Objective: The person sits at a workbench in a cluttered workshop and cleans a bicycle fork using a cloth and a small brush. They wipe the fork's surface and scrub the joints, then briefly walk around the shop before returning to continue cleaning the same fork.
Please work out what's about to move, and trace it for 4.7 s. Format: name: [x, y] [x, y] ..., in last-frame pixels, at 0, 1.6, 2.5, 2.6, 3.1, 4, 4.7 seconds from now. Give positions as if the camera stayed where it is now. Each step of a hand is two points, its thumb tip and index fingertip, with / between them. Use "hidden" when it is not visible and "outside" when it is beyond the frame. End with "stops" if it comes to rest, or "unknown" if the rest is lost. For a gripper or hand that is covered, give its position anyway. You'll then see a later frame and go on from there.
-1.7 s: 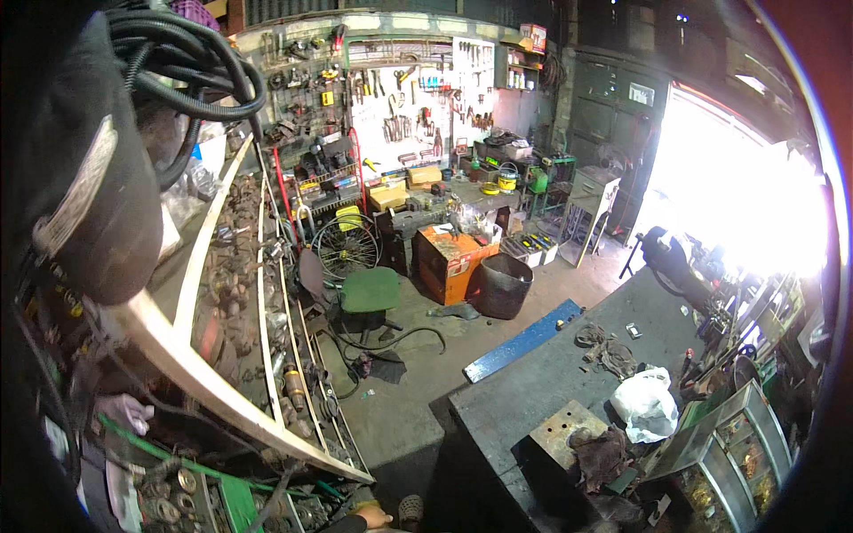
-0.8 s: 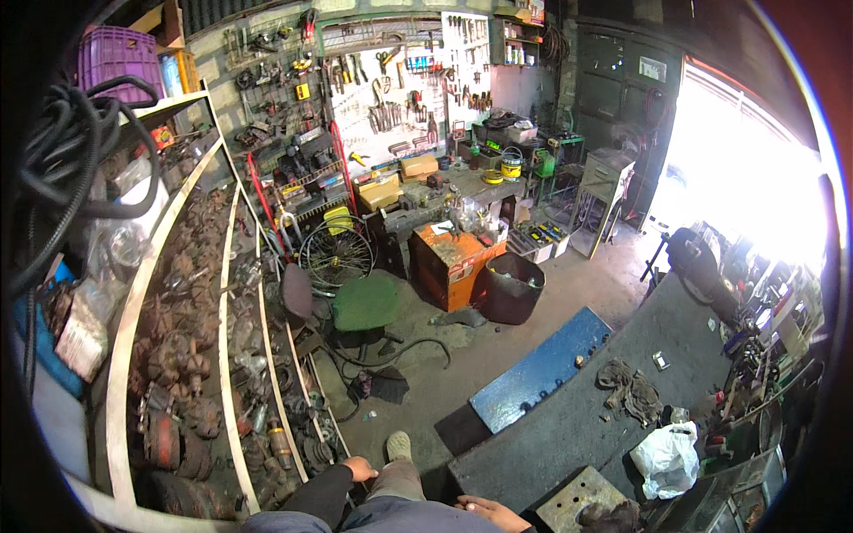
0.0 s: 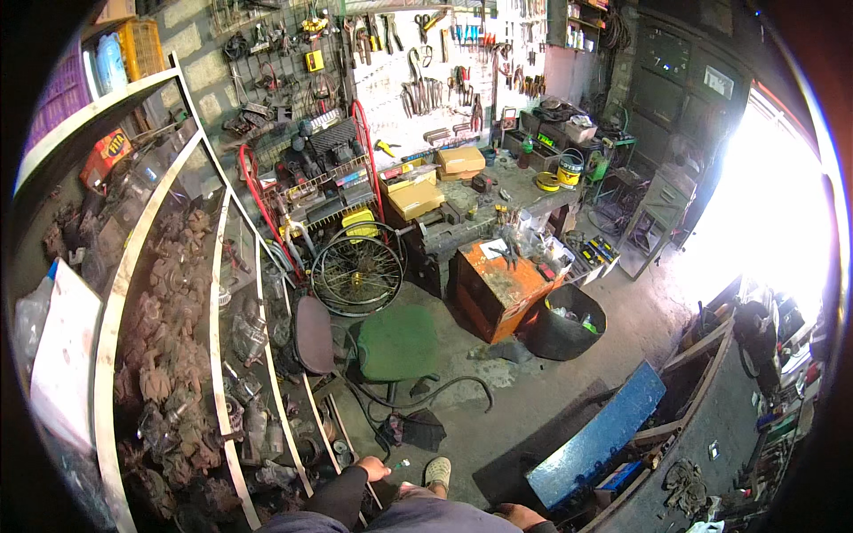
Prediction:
left hand: [393, 471]/[383, 472] [496, 335]/[487, 331] [557, 455]/[554, 447] [561, 451]/[558, 443] [570, 478]/[564, 471] [580, 478]/[572, 468] [463, 414]/[454, 413]
right hand: [489, 518]/[492, 510] [461, 473]/[451, 483] outside outside unknown

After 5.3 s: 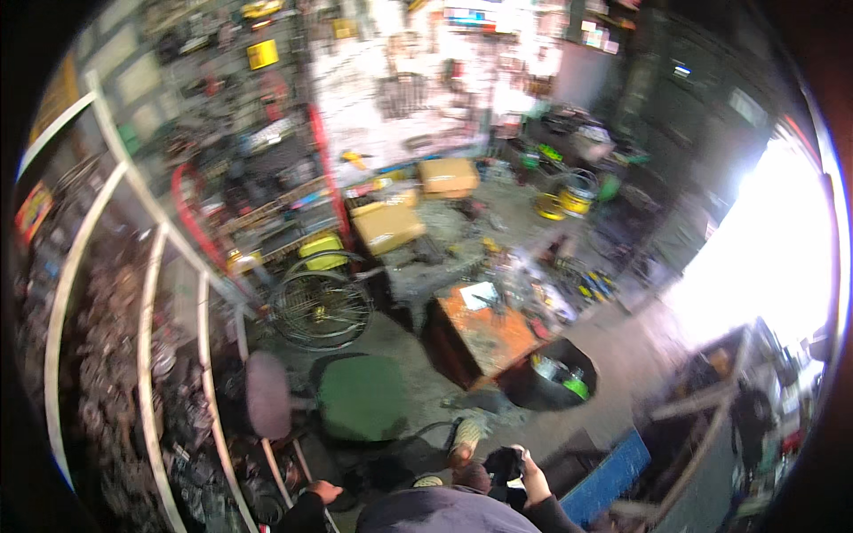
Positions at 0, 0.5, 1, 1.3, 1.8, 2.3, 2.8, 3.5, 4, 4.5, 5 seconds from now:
silver bicycle fork with gold headset and black stem: [249, 268] [249, 268] [249, 268] [244, 273] [231, 262] [245, 229] [451, 223] [515, 279] [507, 276] [491, 287] [450, 301]
black and white cloth: [505, 464] [537, 348] [532, 340] [494, 313] [478, 294] [470, 329] [477, 360] [519, 367] [516, 321] [491, 296] [470, 296]
left hand: [344, 487]/[335, 495] [370, 413]/[359, 412] [277, 284]/[263, 285] [227, 261]/[220, 266] [213, 254]/[212, 263] [227, 214]/[225, 214] [420, 188]/[424, 186] [497, 235]/[495, 239] [522, 223]/[520, 222] [484, 249]/[490, 250] [411, 274]/[412, 269]
right hand: [527, 449]/[504, 450] [542, 334]/[531, 336] [520, 322]/[515, 328] [473, 296]/[469, 305] [468, 278]/[465, 289] [465, 313]/[463, 325] [488, 356]/[475, 354] [517, 370]/[519, 367] [519, 324]/[514, 320] [492, 292]/[503, 284] [469, 299]/[472, 289]

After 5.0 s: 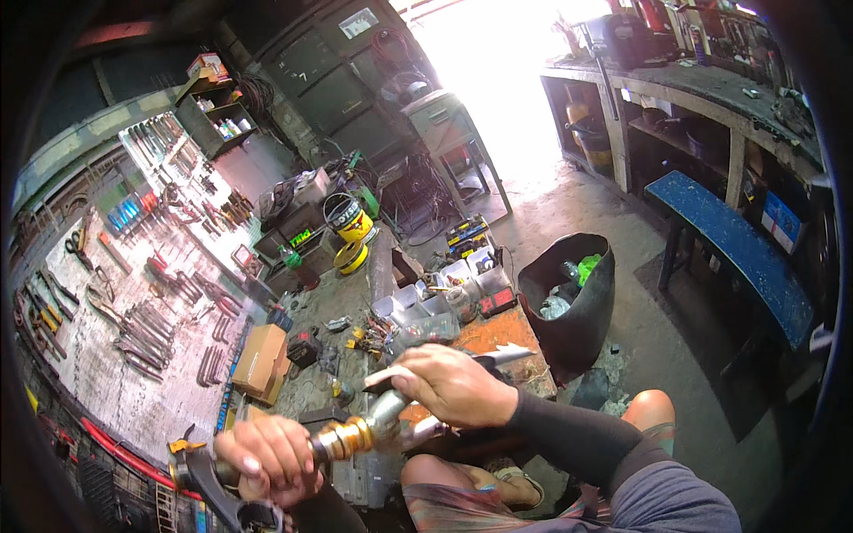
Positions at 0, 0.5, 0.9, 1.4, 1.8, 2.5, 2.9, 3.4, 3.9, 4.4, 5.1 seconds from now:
silver bicycle fork with gold headset and black stem: [380, 424] [339, 445] [326, 444] [348, 445] [371, 438] [367, 437] [392, 437] [415, 433] [425, 440] [413, 448] [415, 443]
black and white cloth: [389, 378] [423, 377] [477, 359] [474, 373] [515, 368] [490, 385] [536, 344] [424, 432] [451, 437] [447, 434] [395, 435]
left hand: [257, 476]/[251, 465] [240, 469]/[230, 463] [220, 450]/[219, 446] [237, 431]/[251, 451] [263, 438]/[278, 454] [263, 442]/[279, 456] [284, 470]/[304, 471] [319, 482]/[333, 484] [337, 499]/[341, 484] stops
right hand: [393, 383]/[380, 372] [337, 423]/[353, 422] [470, 347]/[468, 350] [472, 356]/[474, 364] [509, 375]/[505, 367] [498, 400]/[491, 377] [537, 346]/[527, 340] [436, 452]/[425, 425] [449, 448]/[449, 424] [425, 467]/[411, 442] [397, 436]/[396, 434]

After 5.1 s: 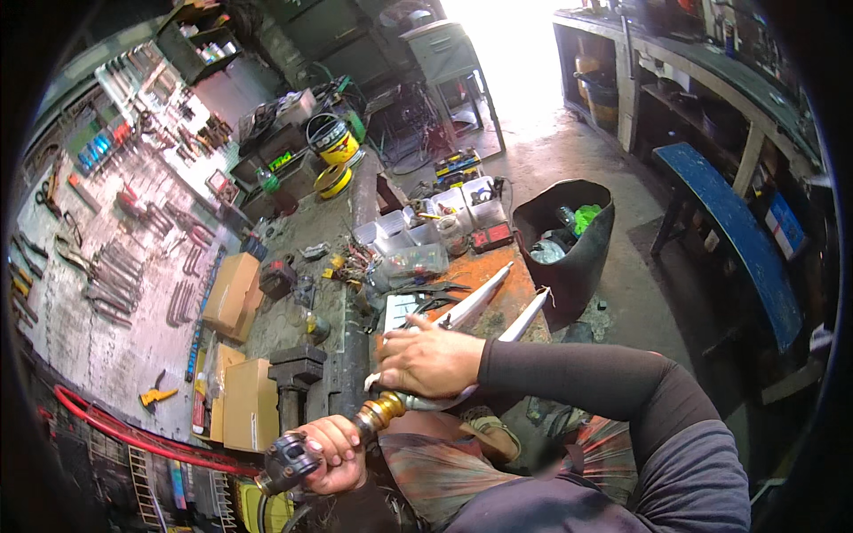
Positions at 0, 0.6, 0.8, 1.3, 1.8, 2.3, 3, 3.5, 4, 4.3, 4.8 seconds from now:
silver bicycle fork with gold headset and black stem: [404, 393] [403, 383] [377, 311] [389, 212] [392, 216] [383, 227] [361, 235] [363, 235] [356, 243] [364, 244] [368, 246]
black and white cloth: [381, 382] [485, 257] [583, 291] [570, 306] [498, 323] [497, 335] [482, 255] [443, 297] [473, 304] [447, 263] [449, 276]
left hand: [315, 466]/[317, 448] [285, 439]/[296, 419] [222, 266]/[236, 283] [294, 67]/[297, 75] [297, 65]/[296, 80] [280, 73]/[279, 96] [247, 104]/[258, 104] [245, 103]/[261, 99] [236, 132]/[249, 134] [245, 139]/[250, 157] [258, 144]/[261, 155]
right hand: [384, 384]/[382, 380] [493, 227]/[492, 236] [608, 266]/[585, 269] [594, 286]/[568, 286] [489, 337]/[498, 313] [492, 341]/[497, 317] [476, 257]/[470, 230] [445, 311]/[445, 288] [479, 301]/[477, 292] [448, 229]/[445, 228] [460, 273]/[448, 260]

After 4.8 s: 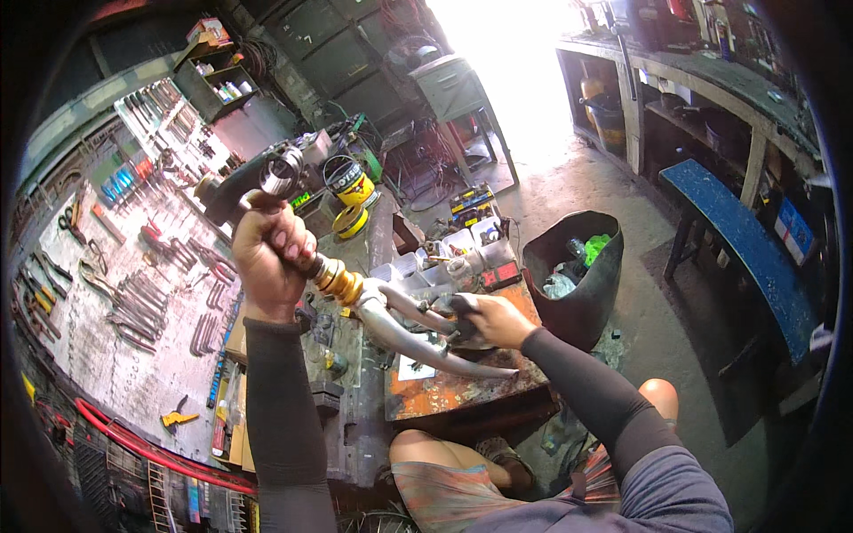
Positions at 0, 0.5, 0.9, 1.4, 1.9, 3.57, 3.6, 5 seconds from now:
silver bicycle fork with gold headset and black stem: [372, 298] [378, 295] [388, 286] [391, 283] [380, 274] [382, 287] [384, 287] [627, 433]
black and white cloth: [456, 317] [439, 289] [501, 297] [464, 328] [442, 325] [383, 314] [387, 311] [652, 453]
left hand: [271, 209]/[274, 219] [282, 202]/[286, 196] [291, 185]/[301, 187] [300, 175]/[297, 197] [294, 172]/[302, 189] [307, 185]/[319, 187] [308, 184]/[320, 185] [473, 437]/[470, 403]
right hand: [466, 314]/[455, 302] [429, 297]/[426, 290] [522, 283]/[520, 269] [463, 350]/[469, 310] [441, 317]/[451, 314] [412, 332]/[420, 281] [400, 336]/[411, 281] [649, 464]/[649, 443]

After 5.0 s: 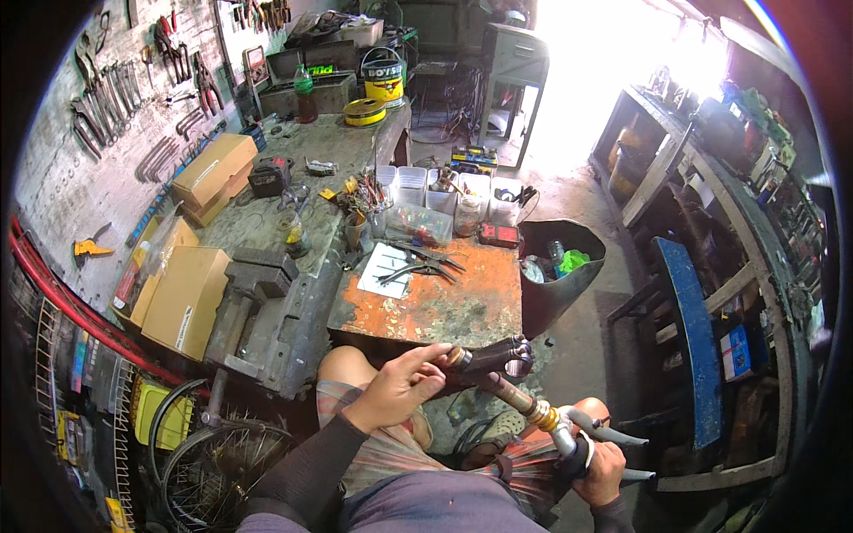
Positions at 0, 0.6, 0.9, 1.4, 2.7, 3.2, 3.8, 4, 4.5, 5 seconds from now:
silver bicycle fork with gold headset and black stem: [561, 429] [555, 427] [555, 427] [548, 431] [534, 429] [531, 431] [530, 433] [532, 432] [535, 432] [582, 445]
black and white cloth: [578, 456] [572, 457] [571, 458] [563, 462] [550, 458] [548, 460] [546, 460] [549, 461] [549, 459] hidden
left hand: [441, 379]/[444, 342] [445, 363]/[450, 351] [436, 365]/[444, 357] [426, 370]/[435, 364] [428, 271]/[426, 265] [419, 274]/[419, 262] [419, 287]/[416, 276] [420, 283]/[414, 278] [408, 268]/[417, 274] [366, 228]/[377, 239]
right hand: [571, 465]/[580, 445] [568, 468]/[575, 448] [567, 468]/[574, 449] [563, 469]/[569, 453] [558, 464]/[560, 447] [553, 466]/[557, 451] [552, 466]/[553, 456] [554, 469]/[557, 455] [552, 473]/[557, 458] [531, 465]/[533, 451]

